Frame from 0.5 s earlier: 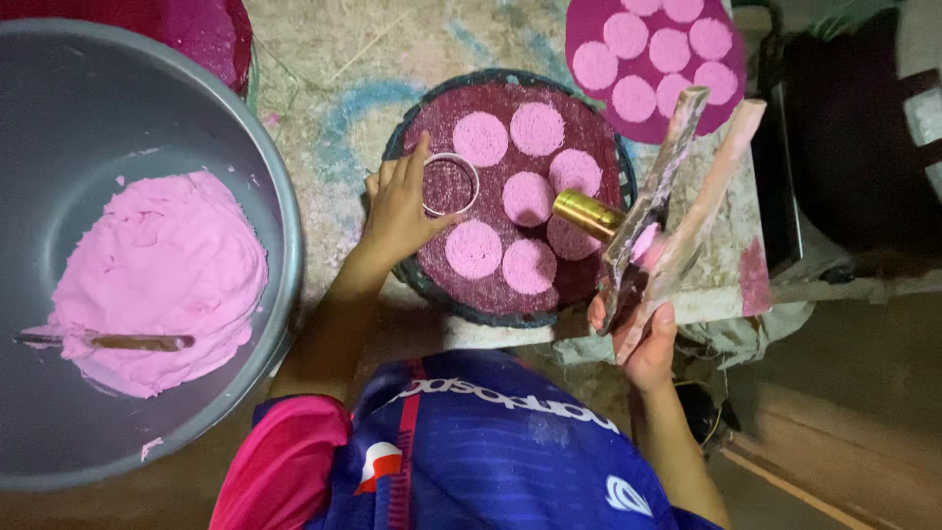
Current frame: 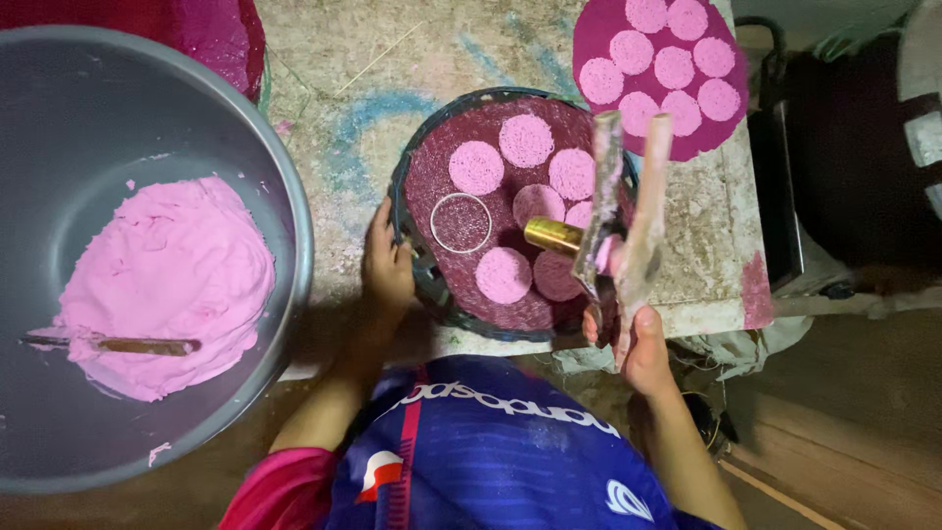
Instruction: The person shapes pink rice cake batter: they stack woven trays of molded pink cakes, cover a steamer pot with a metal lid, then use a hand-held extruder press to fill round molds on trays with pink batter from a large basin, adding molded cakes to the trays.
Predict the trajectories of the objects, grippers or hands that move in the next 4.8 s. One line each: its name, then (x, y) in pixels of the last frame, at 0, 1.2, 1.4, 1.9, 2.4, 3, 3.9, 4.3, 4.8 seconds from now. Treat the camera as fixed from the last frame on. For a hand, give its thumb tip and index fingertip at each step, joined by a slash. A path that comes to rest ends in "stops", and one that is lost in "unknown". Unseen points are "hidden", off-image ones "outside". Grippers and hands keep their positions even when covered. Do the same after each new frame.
wooden extruder press with brass cylinder: (611, 247) (474, 180) (458, 170) (464, 169) (482, 163) (558, 151) (639, 233) stops
left hand: (405, 240)/(383, 196) (362, 121)/(394, 141) (335, 103)/(374, 124) (346, 103)/(384, 123) (371, 127)/(448, 121) (439, 208)/(443, 159) (465, 254)/(440, 178) (475, 260)/(456, 189) (479, 257)/(477, 205)
right hand: (648, 308)/(595, 306) (518, 194)/(543, 210) (503, 192)/(522, 202) (510, 188)/(523, 195) (536, 189)/(545, 206) (595, 216)/(565, 231) (655, 288)/(611, 291) stops

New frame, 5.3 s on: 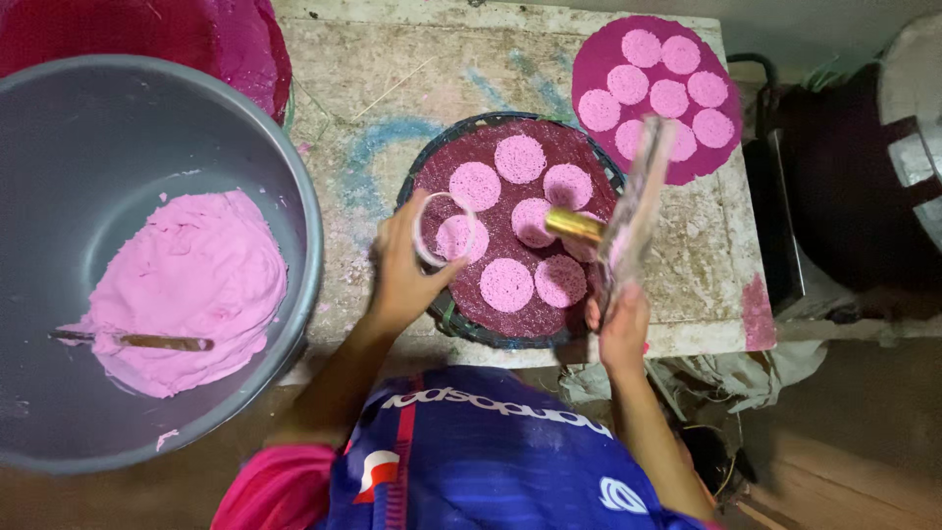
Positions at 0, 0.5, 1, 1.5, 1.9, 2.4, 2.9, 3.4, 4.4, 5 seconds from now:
wooden extruder press with brass cylinder: (621, 228) (343, 93) (327, 122) (327, 122) (327, 122) (327, 122) (327, 122) (327, 122) (327, 122) hidden
white ring mold: (445, 230) (366, 321) (374, 309) (376, 303) (372, 303) hidden hidden hidden hidden (385, 316)
dark red mesh mat with eight pink cakes: (517, 228) (517, 228) (517, 228) (517, 228) (517, 228) (515, 230) (512, 232) (666, 226) (693, 218) (693, 218)
black woven round tray: (514, 230) (514, 230) (514, 230) (514, 230) (514, 230) (514, 230) (514, 230) (514, 230) (529, 235) (373, 97)
left hand: (467, 266)/(419, 194) (393, 346)/(349, 289) (401, 335)/(358, 275) (391, 316)/(354, 272) (390, 305)/(364, 265) (418, 224)/(406, 205) (424, 196)/(420, 185) (584, 175)/(607, 146) (376, 275)/(369, 251) (371, 295)/(367, 288)
right hand: (635, 283)/(598, 289) (350, 125)/(375, 98) (455, 252)/(426, 255) (459, 257)/(443, 252) (460, 238)/(437, 232) (623, 220)/(628, 209) (619, 208)/(626, 205) (801, 218)/(810, 218) (615, 277)/(613, 259) (447, 147)/(455, 134)

